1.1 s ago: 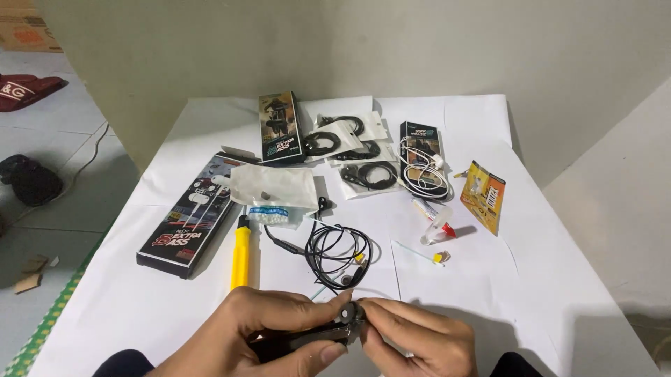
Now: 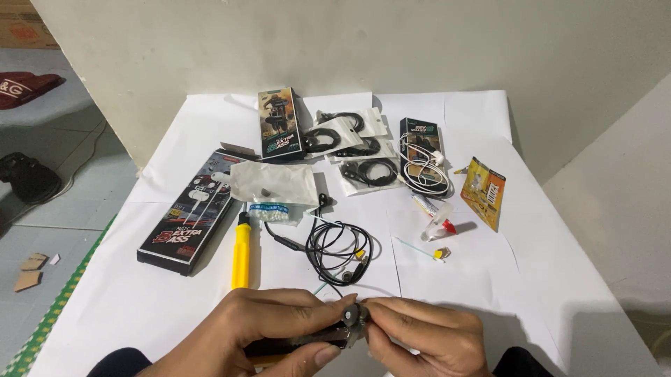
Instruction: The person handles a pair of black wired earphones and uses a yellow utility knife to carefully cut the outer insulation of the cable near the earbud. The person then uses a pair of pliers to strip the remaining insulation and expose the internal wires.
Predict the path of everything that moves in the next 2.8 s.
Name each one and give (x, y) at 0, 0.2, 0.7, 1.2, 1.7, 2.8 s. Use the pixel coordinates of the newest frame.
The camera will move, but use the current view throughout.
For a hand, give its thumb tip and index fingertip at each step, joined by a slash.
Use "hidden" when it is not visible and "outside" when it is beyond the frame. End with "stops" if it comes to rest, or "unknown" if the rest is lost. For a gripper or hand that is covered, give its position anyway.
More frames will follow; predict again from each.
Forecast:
left hand: (330, 355)/(364, 304) (327, 354)/(362, 313) (330, 349)/(361, 302) (329, 348)/(365, 298) (333, 346)/(360, 295) (339, 350)/(359, 286)

